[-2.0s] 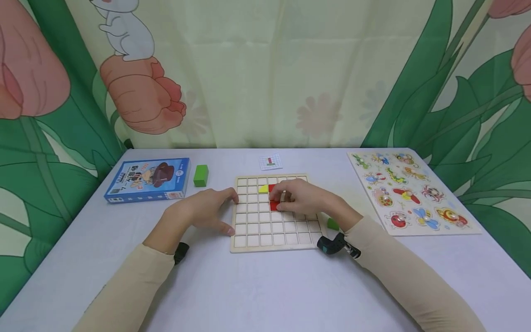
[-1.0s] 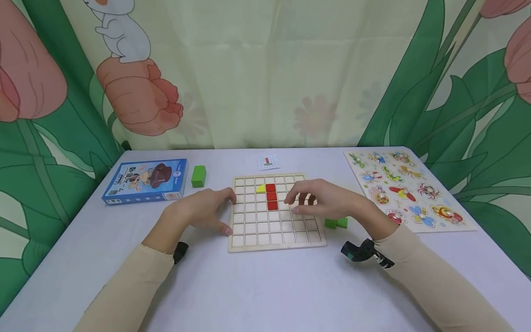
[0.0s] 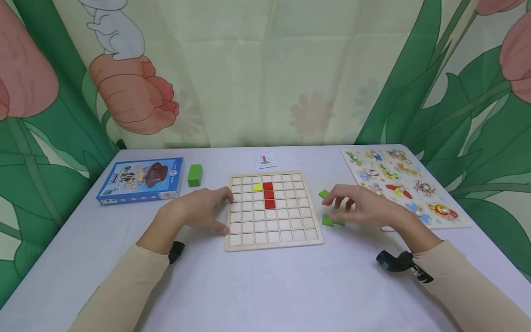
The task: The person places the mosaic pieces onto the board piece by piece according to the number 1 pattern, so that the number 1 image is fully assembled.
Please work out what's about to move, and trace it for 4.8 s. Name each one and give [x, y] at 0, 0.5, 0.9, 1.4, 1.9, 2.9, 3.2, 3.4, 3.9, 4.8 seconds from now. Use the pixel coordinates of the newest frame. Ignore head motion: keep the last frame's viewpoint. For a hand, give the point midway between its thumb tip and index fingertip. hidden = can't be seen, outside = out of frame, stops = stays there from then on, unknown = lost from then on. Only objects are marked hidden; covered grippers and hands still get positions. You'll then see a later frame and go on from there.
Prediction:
green square mosaic tile: [339, 222] [339, 222] [339, 219] [338, 200] [320, 191] [285, 191] [275, 197] [271, 200] [262, 209] [260, 214]
right hand: [330, 213] [337, 219] [339, 221] [340, 202] [322, 194] [286, 196] [277, 200] [272, 203] [264, 213] [261, 215]

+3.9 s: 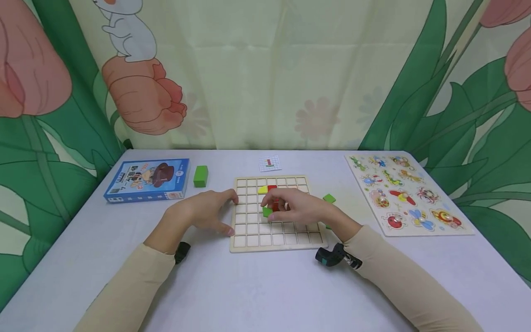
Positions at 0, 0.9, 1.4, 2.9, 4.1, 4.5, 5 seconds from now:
green square mosaic tile: [329, 227] [329, 227] [329, 227] [329, 227] [333, 222] [331, 218] [331, 207]
right hand: [269, 214] [265, 216] [269, 217] [316, 214] [335, 226] [333, 220] [333, 207]

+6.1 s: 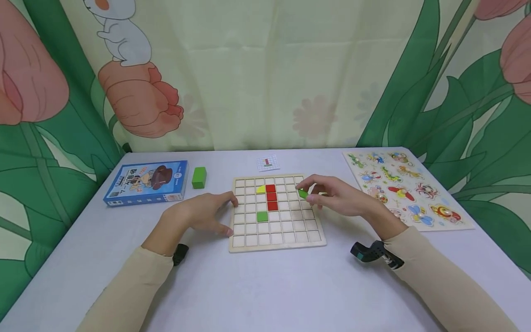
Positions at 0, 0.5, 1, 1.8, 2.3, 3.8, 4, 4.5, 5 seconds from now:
green square mosaic tile: [303, 194] [286, 199] [276, 208] [273, 216] stops
right hand: [306, 196] [288, 200] [275, 210] [274, 216] [277, 211] [311, 203] [316, 200] [325, 196] [330, 199]

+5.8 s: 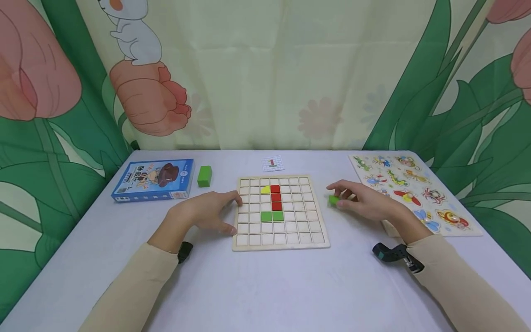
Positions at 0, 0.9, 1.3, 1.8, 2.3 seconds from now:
green square mosaic tile: [334, 200] [319, 195] [310, 196] [296, 202] [290, 211]
right hand: [336, 198] [323, 196] [312, 198] [298, 204] [291, 213]

